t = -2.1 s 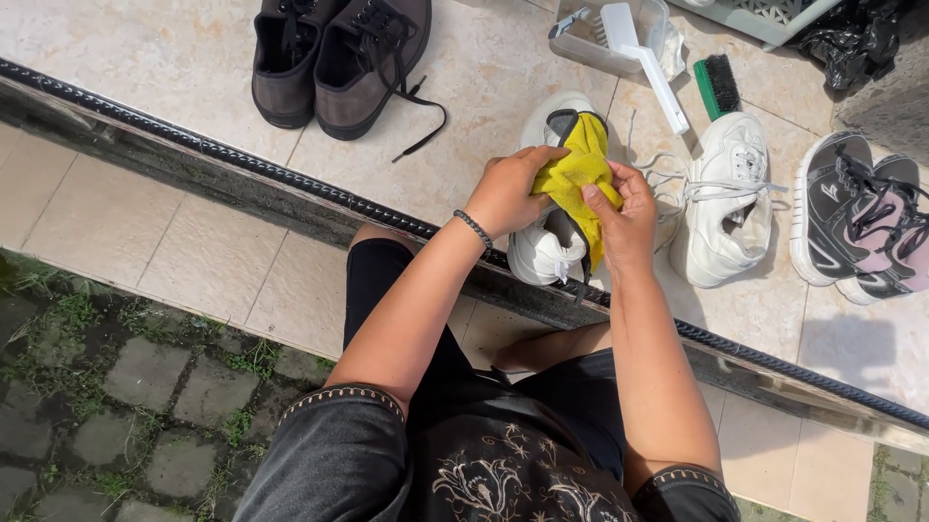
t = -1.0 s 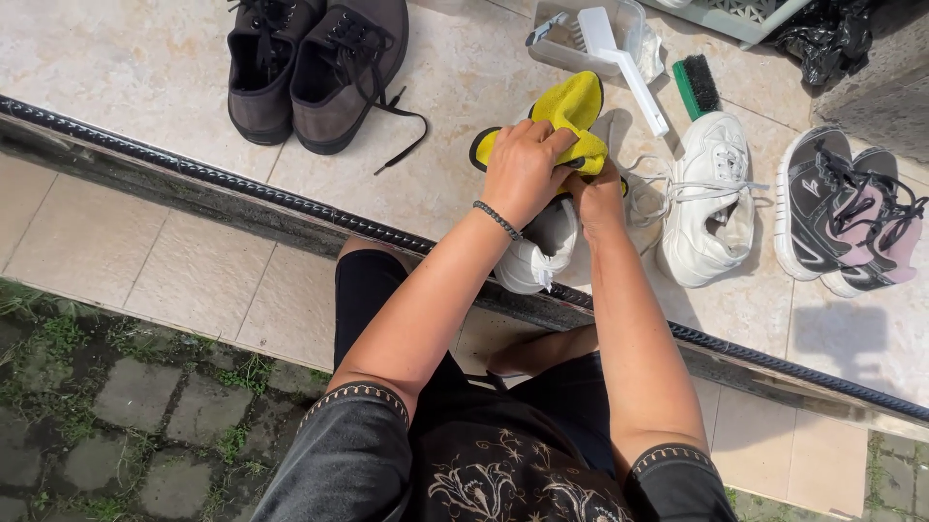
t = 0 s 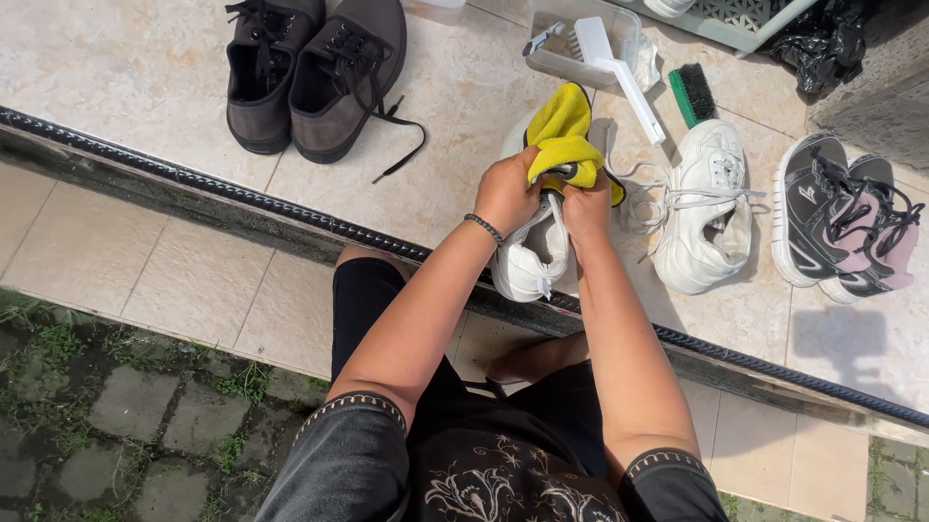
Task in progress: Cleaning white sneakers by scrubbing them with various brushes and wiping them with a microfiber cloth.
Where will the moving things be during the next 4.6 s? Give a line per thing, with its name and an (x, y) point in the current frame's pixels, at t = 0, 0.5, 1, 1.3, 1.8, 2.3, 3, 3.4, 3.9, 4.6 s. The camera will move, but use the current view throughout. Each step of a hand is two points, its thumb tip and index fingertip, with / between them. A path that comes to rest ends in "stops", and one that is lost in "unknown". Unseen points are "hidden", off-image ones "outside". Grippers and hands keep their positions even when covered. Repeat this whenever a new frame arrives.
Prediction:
yellow and gray microfiber cloth: (568, 139) (563, 139) (567, 139) (562, 139) (566, 143) (568, 143) (582, 192) (583, 201) (578, 241) (572, 246)
left hand: (543, 176)/(538, 151) (550, 168)/(533, 156) (548, 168)/(547, 151) (551, 174)/(541, 156) (561, 172)/(565, 153) (579, 182)/(573, 171) (575, 190)/(581, 177) (590, 257)/(594, 252) (540, 214)/(546, 183) (555, 204)/(533, 150)
right hand: (565, 175)/(571, 155) (554, 167)/(566, 153) (558, 170)/(567, 155) (560, 179)/(577, 164) (587, 167)/(617, 155) (594, 188)/(595, 171) (659, 188)/(626, 182) (611, 176)/(601, 183) (601, 196)/(592, 212) (577, 197)/(563, 186)

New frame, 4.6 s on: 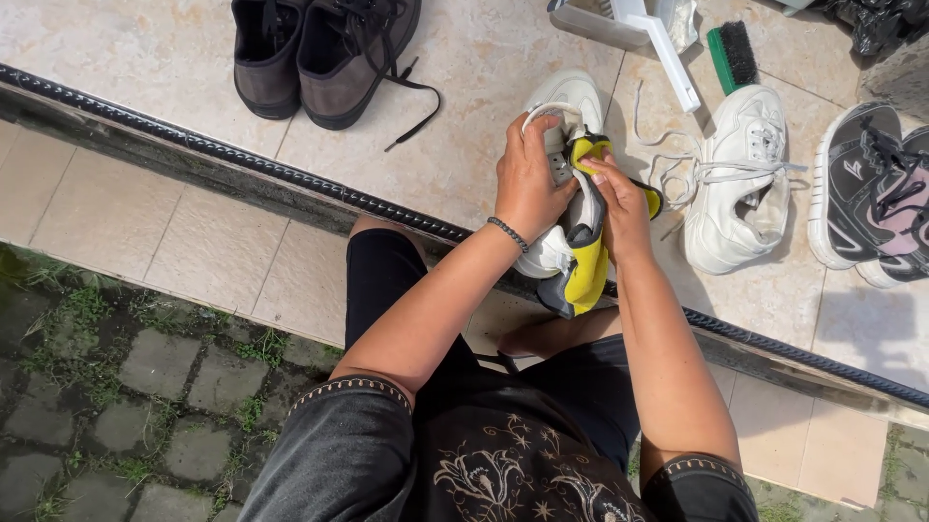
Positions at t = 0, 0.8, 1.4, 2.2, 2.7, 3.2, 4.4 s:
yellow and gray microfiber cloth: (591, 225) (596, 221) (595, 205) (598, 191) (597, 207) (601, 237) (600, 168)
left hand: (575, 179)/(553, 120) (574, 172)/(557, 116) (578, 171)/(548, 113) (579, 169)/(542, 112) (576, 165)/(546, 110) (532, 179)/(566, 146) (546, 176)/(552, 170)
right hand: (598, 172)/(583, 160) (601, 172)/(586, 165) (592, 142)/(583, 135) (623, 148)/(622, 136) (581, 199)/(597, 172) (617, 187)/(621, 175) (591, 81)/(588, 84)

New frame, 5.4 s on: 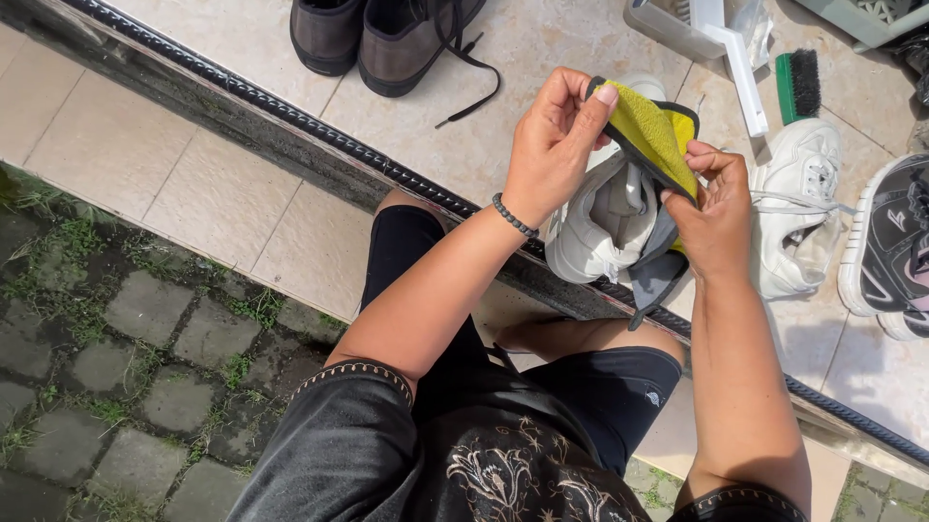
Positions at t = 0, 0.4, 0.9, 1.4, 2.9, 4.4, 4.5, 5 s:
yellow and gray microfiber cloth: (653, 152) (600, 137) (628, 132) (494, 114) (528, 158) (512, 176) (510, 181) (503, 165)
white sneaker without laces: (610, 186) (610, 186) (610, 186) (609, 181) (628, 182) (618, 180) stops
left hand: (605, 92)/(592, 111) (501, 81)/(471, 79) (613, 132)/(601, 130) (544, 115)/(544, 124) (558, 214)/(576, 212) (576, 241)/(587, 204) (573, 241)/(582, 198) (568, 210)/(576, 173)
right hand: (667, 194)/(697, 164) (749, 173)/(757, 167) (677, 186)/(712, 158) (626, 220)/(657, 194) (633, 221)/(656, 199) stops

